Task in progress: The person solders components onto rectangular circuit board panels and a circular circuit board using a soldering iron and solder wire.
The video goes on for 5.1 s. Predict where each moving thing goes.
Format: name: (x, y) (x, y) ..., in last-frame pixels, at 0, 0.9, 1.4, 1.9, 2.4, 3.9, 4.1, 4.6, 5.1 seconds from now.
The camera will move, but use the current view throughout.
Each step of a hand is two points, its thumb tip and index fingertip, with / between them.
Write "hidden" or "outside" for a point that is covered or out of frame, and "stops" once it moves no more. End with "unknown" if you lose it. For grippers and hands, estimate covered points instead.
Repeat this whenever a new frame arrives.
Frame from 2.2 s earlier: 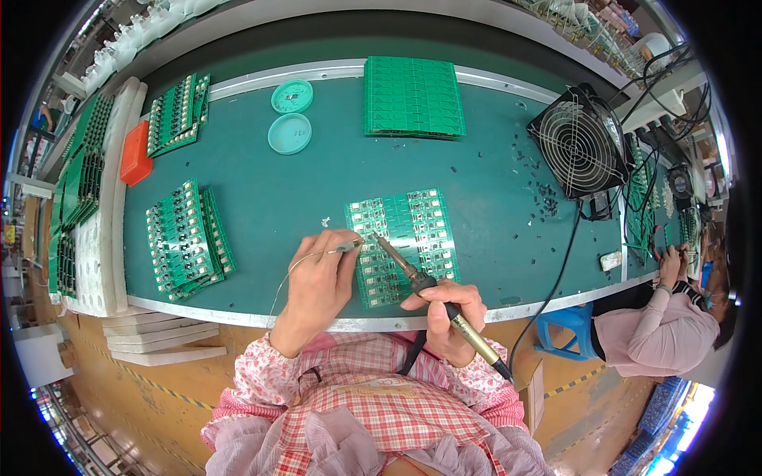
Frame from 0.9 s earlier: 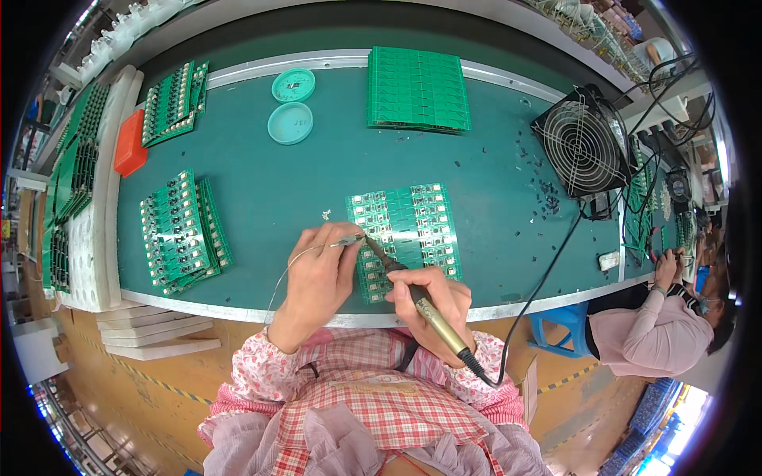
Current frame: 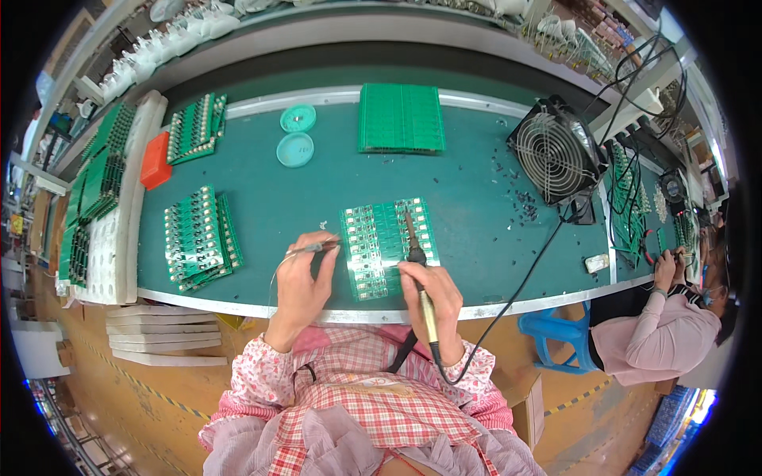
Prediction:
soldering iron: (420, 281) (430, 285) (432, 288) (433, 288) (433, 289) (429, 291) (426, 311) (416, 307) (423, 308)
metal tweezers: (316, 248) (293, 223) (295, 243) (298, 241) (299, 242) (334, 263) stops
solder wire: (289, 256) (268, 243) (271, 255) (274, 253) (275, 253) (302, 270) stops
left hand: (332, 253)/(334, 244) (309, 231)/(305, 220) (310, 249)/(308, 246) (312, 246)/(311, 241) (312, 246)/(311, 241) (344, 264)/(348, 256) stops
right hand: (402, 280)/(405, 265) (414, 279)/(414, 266) (418, 286)/(415, 271) (417, 291)/(417, 275) (415, 292)/(417, 275) (411, 290)/(414, 275) (406, 306)/(407, 297) (401, 307)/(398, 299) (401, 293)/(396, 292)

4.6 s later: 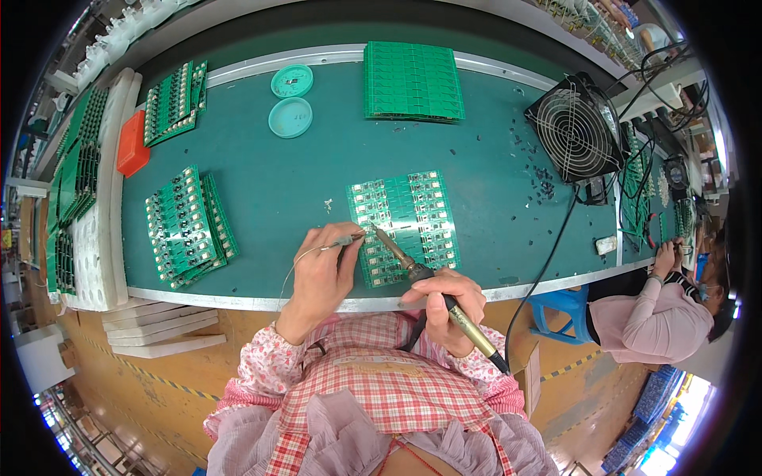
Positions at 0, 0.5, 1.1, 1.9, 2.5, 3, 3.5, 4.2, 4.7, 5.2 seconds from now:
soldering iron: (441, 294) (444, 291) (430, 292) (422, 257) (455, 256) (467, 262) (466, 263) (466, 268) (464, 269) (469, 293)
metal tweezers: (342, 242) (342, 243) (342, 243) (341, 244) (306, 241) (298, 232) (302, 237) (335, 250) stops
solder wire: (305, 252) (305, 253) (306, 254) (307, 255) (279, 252) (274, 238) (279, 243) (306, 258) stops
right hand: (425, 295)/(420, 285) (420, 275)/(414, 273) (406, 279)/(403, 277) (400, 257)/(396, 240) (429, 253)/(430, 245) (446, 260)/(446, 252) (447, 261)/(447, 253) (445, 260)/(450, 251) (442, 262)/(449, 254) (443, 281)/(449, 273)

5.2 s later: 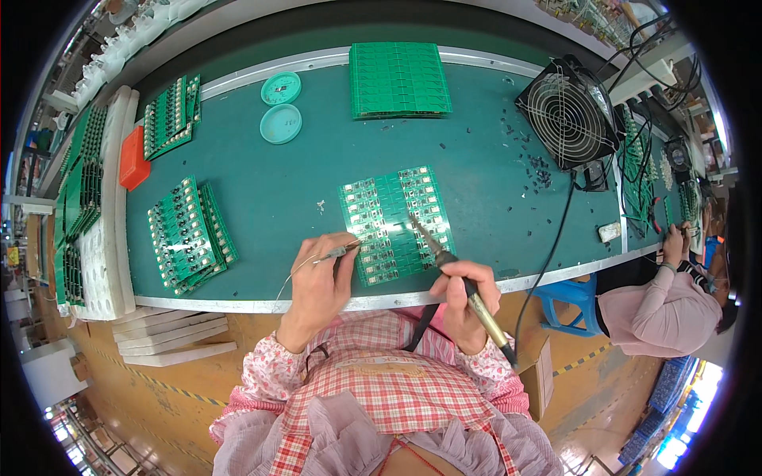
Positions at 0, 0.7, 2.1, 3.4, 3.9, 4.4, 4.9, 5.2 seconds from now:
soldering iron: (467, 288) (455, 300) (428, 297) (421, 237) (447, 271) (453, 279) stops
metal tweezers: (337, 252) (339, 252) hidden (296, 237) (319, 239) (319, 244) stops
solder wire: (307, 261) (307, 262) hidden (274, 251) (291, 248) (291, 253) stops
green rectangular circuit board panel: (396, 224) (396, 224) (396, 224) (395, 211) stops
right hand: (440, 277)/(445, 268) (437, 297)/(443, 285) (401, 288)/(410, 281) (398, 258)/(407, 214) (423, 256)/(428, 242) (426, 264)/(429, 251) stops

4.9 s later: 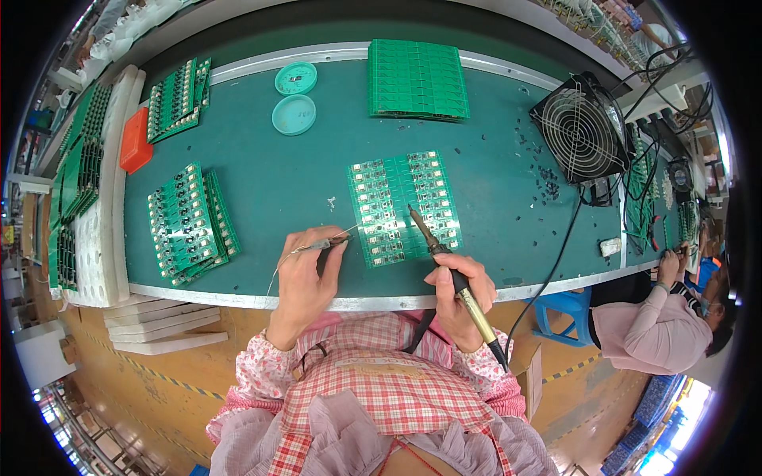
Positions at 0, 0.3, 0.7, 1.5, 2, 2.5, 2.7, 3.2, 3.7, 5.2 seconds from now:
soldering iron: (461, 286) (460, 286) (463, 283) (442, 291) (436, 296) (434, 295) (434, 294) (450, 295) (440, 294) (451, 277)
metal tweezers: (323, 244) (323, 247) (322, 242) (344, 243) (345, 242) (345, 241) (344, 241) (345, 242) (345, 242) (364, 271)
solder wire: (295, 251) (296, 252) (296, 249) (309, 251) (310, 251) (309, 251) (309, 251) (309, 251) (310, 252) (318, 272)
left hand: (336, 246)/(340, 240) (337, 246)/(342, 238) (339, 245)/(343, 237) (356, 244)/(360, 233) (357, 243)/(359, 234) (357, 243)/(360, 234) (357, 243)/(361, 233) (358, 243)/(362, 232) (358, 243)/(360, 233) (366, 262)/(371, 248)
right hand: (435, 269)/(440, 257) (435, 269)/(440, 257) (437, 268)/(440, 258) (411, 276)/(413, 266) (405, 279)/(409, 270) (405, 280)/(409, 272) (406, 280)/(408, 271) (420, 279)/(423, 268) (409, 278)/(410, 269) (426, 272)/(428, 262)

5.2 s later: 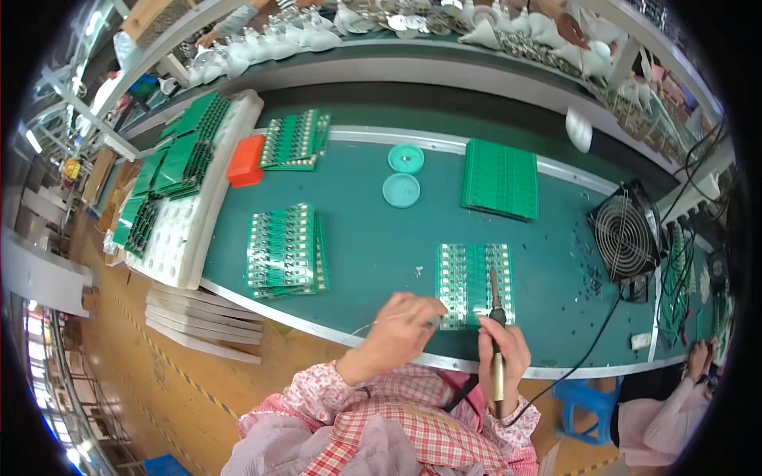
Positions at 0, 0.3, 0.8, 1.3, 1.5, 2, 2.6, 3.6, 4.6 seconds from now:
soldering iron: (498, 340) (481, 336) (518, 337) (551, 211) (555, 186) (556, 249) (555, 336) (557, 348) (553, 389)
metal tweezers: (429, 324) (432, 336) (366, 264) (370, 267) (369, 269) (362, 271) (364, 283) (400, 280) (400, 280)
solder wire: (387, 318) (383, 320) (351, 266) (353, 271) (353, 274) (351, 273) (335, 288) (490, 321) (477, 326)
white circular circuit board: (579, 130) (579, 130) (579, 130) (549, 189) (547, 188) (537, 255) (538, 327) (550, 323) (532, 317)
left hand: (429, 318)/(437, 306) (430, 341)/(443, 332) (389, 273)/(389, 267) (387, 271)/(388, 261) (389, 273)/(389, 263) (387, 273)/(388, 262) (365, 292)/(365, 283) (514, 332)/(541, 321) (512, 333)/(510, 332)
right hand: (477, 334)/(481, 325) (455, 334)/(462, 327) (501, 327)/(505, 320) (532, 225)/(541, 197) (537, 203)/(548, 166) (528, 271)/(551, 229) (517, 345)/(557, 312) (529, 347)/(567, 326) (546, 375)/(550, 370)

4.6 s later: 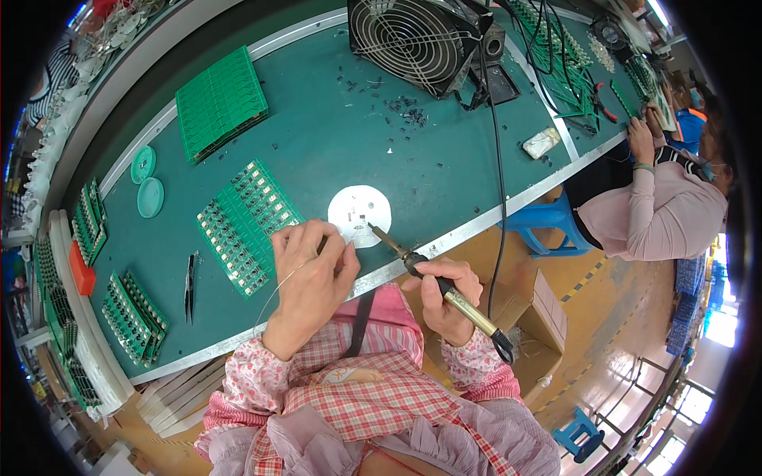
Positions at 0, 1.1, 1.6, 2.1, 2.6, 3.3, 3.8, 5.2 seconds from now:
soldering iron: (443, 287) (428, 291) (430, 292) (425, 295) (438, 290) (390, 217) (398, 207) (449, 282)
solder wire: (294, 271) (298, 287) (297, 289) (297, 291) (296, 291) (272, 252) (278, 207) (314, 239)
left hand: (347, 248)/(340, 250) (343, 255)/(357, 231) (347, 257)/(356, 232) (347, 256)/(358, 231) (347, 256)/(357, 232) (322, 246)/(317, 236) (342, 240)/(350, 202) (364, 226)/(361, 213)
right hand: (421, 275)/(422, 265) (407, 283)/(410, 275) (408, 282)/(411, 277) (403, 287)/(403, 284) (420, 283)/(421, 274) (361, 244)/(378, 192) (376, 226)/(381, 181) (424, 267)/(429, 259)

